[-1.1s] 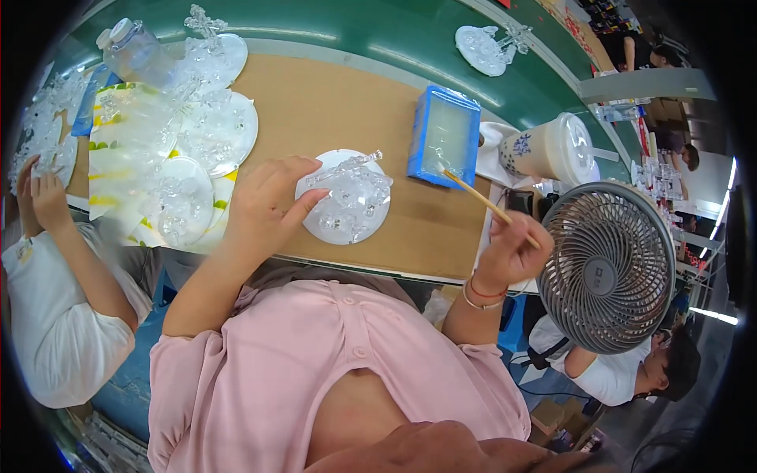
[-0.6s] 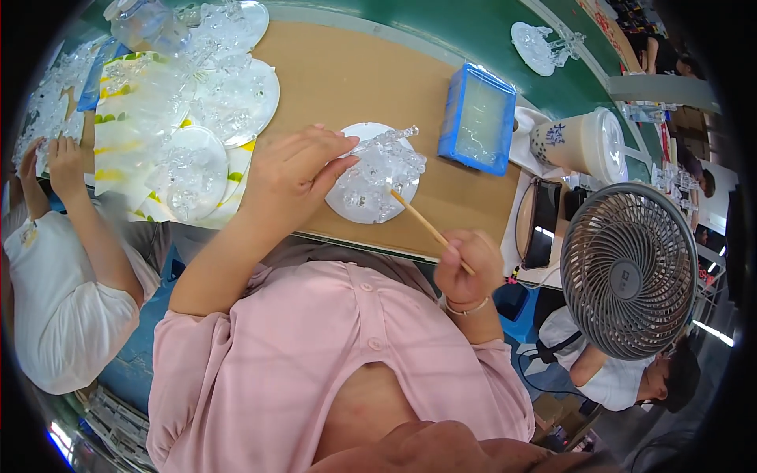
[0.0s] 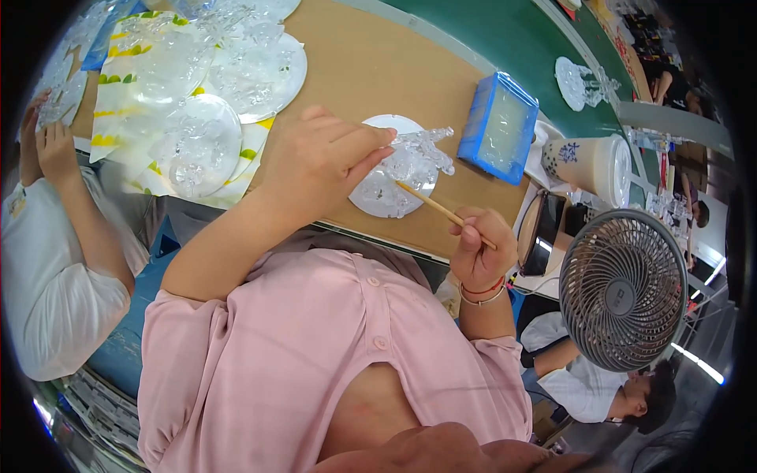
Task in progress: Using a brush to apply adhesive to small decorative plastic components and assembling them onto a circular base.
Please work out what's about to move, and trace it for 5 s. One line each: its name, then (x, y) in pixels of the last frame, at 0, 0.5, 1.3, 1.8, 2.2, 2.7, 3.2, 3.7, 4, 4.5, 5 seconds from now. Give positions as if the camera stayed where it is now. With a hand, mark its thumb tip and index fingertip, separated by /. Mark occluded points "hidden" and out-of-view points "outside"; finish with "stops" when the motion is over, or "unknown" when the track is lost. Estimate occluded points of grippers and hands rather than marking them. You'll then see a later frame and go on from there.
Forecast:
wooden-handled glue brush: (445, 213) (417, 206) (455, 198) (465, 192) (488, 186) (528, 197) (505, 214) (468, 170) (465, 203) stops
white round base with clear plastic ornament: (392, 167) (386, 164) (397, 161) (404, 161) (410, 164) (389, 154) (381, 154) (392, 161) (384, 165) (378, 172) (389, 163)
left hand: (380, 152)/(387, 138) (392, 150)/(395, 143) (389, 151)/(393, 139) (378, 151)/(388, 140) (375, 149)/(384, 132) (341, 136)/(341, 122) (330, 139)/(326, 110) (352, 128)/(388, 96) (340, 137)/(368, 110) (323, 197)/(358, 119) (346, 200)/(359, 127)
right hand: (460, 227)/(468, 219) (435, 236)/(442, 230) (461, 200)/(472, 202) (476, 199)/(486, 201) (496, 194)/(501, 197) (553, 228)/(546, 225) (520, 228)/(521, 221) (485, 176)/(484, 176) (480, 207)/(479, 206) (473, 206)/(474, 206) (472, 211)/(478, 212)

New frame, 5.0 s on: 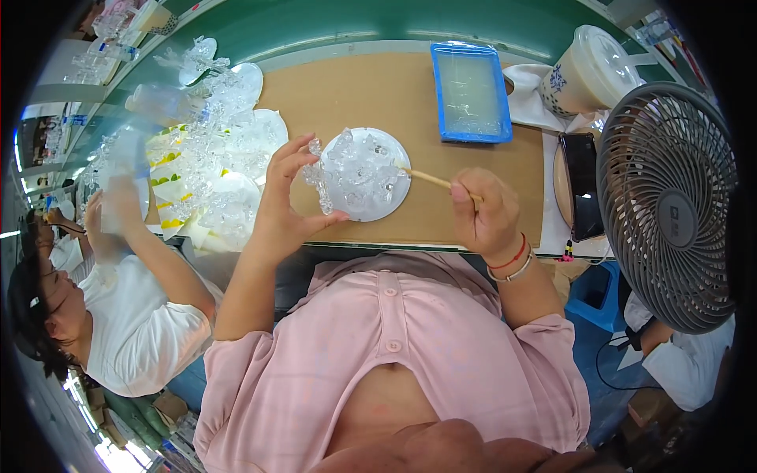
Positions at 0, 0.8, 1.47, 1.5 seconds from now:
wooden-handled glue brush: (440, 183) (419, 206) (449, 199) (451, 199)
left hand: (346, 218)/(317, 158) (369, 208)/(320, 156) (368, 200)/(338, 152) (360, 198)/(333, 150)
right hand: (452, 186)/(458, 185) (438, 212)/(442, 213) (463, 211)/(468, 213) (467, 207)/(470, 210)

